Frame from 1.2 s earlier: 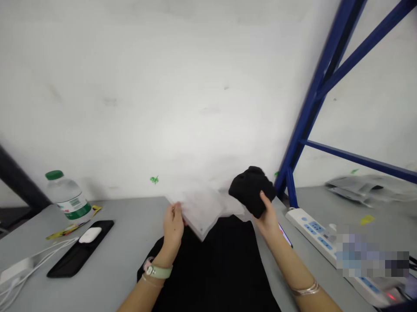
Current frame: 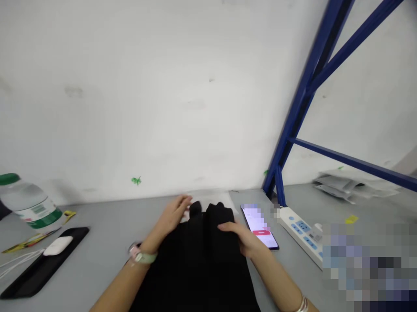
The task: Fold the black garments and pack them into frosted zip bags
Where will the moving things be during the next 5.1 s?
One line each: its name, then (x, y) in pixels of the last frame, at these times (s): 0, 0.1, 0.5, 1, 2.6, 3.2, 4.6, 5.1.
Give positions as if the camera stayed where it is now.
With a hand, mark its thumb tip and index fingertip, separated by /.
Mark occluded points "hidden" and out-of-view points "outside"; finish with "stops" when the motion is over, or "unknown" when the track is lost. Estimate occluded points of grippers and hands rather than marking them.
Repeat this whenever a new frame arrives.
black garment with white logo: (212, 230) (197, 242) (186, 253) (188, 261) (197, 269) (194, 269) hidden hidden
right hand: (220, 227)/(217, 222) (206, 241)/(204, 233) (198, 275)/(198, 228) (249, 253)/(237, 256) outside/(209, 287) outside/(203, 272) unknown

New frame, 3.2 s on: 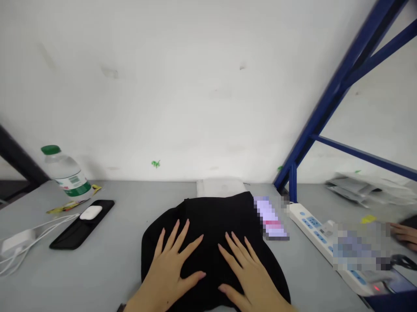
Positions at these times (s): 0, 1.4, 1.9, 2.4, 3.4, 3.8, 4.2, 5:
black garment with white logo: (212, 244) hidden hidden (215, 249) (211, 248) (217, 247) (219, 245) (209, 253)

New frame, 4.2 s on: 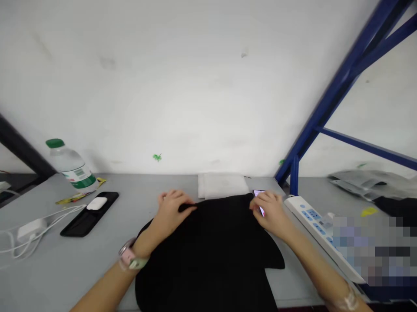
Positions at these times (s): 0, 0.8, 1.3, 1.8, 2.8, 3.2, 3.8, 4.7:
black garment with white logo: (218, 234) (209, 242) (211, 239) (206, 242) (199, 240) (206, 244) (205, 240) (211, 237)
left hand: (193, 208)/(192, 209) (181, 249)/(194, 247) (215, 253)/(224, 229) (246, 261)/(255, 251) (215, 260)/(226, 239) (226, 258)/(237, 238) (195, 271)/(211, 264) (215, 265)/(221, 240)
right hand: (256, 209)/(251, 211) (264, 245)/(260, 241) (249, 245)/(245, 224) (262, 243)/(267, 255) (233, 250)/(243, 251) (242, 245)/(251, 245) (211, 263)/(206, 240) (224, 248)/(233, 229)

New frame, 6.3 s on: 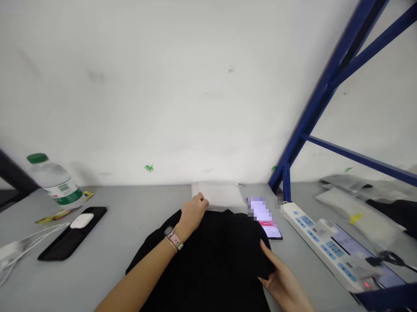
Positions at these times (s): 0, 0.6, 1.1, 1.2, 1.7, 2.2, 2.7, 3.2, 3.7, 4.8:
black garment with white logo: (244, 250) (253, 255) (221, 256) (215, 257) (217, 258) (215, 260) (217, 260) (198, 262) (178, 233) (165, 176)
frosted zip bag: (218, 196) (180, 248) (169, 243) (169, 240) (188, 239) (208, 252) (218, 255) (194, 260) (177, 231) (165, 184)
left hand: (205, 203)/(209, 205) (182, 233)/(177, 226) (182, 257)/(188, 261) (183, 259)/(189, 263) (195, 275)/(209, 278) (198, 267)/(199, 251) (210, 281)/(213, 258) (188, 251)/(188, 250) (166, 247)/(164, 236) outside/(180, 302)
right hand: (261, 241)/(253, 241) (264, 253)/(257, 251) unknown

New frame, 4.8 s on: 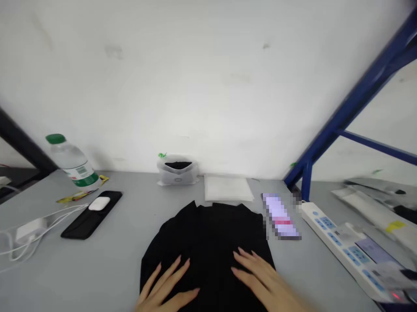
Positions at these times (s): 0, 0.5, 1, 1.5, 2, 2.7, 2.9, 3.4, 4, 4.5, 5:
black garment: (212, 260) (214, 267) (216, 273) (216, 264) (223, 250) (221, 261) (214, 262) (208, 267) (205, 264) (210, 268) (201, 278)

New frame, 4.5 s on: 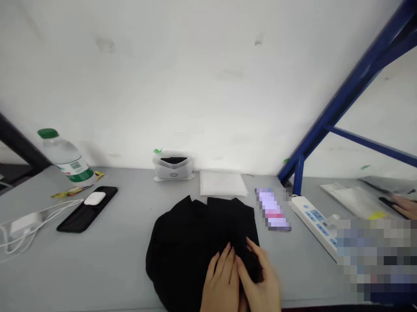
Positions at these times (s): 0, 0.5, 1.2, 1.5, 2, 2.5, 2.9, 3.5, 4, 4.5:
black garment: (203, 258) (194, 267) (222, 255) (223, 250) (236, 256) (268, 256) (268, 256) (234, 235) (229, 236) (223, 256)
frosted zip bag: (222, 184) (222, 184) (222, 184) (222, 184) (225, 183) (226, 188) (204, 233) (194, 237) (213, 230) (226, 258)
right hand: (243, 256)/(248, 240) (211, 270)/(211, 243) (231, 266)/(232, 236) (231, 245)/(227, 247) (249, 245)/(247, 252) (282, 252)/(277, 242) (283, 244)/(272, 237) (238, 228)/(239, 226) (234, 236)/(233, 232) (227, 252)/(227, 235)

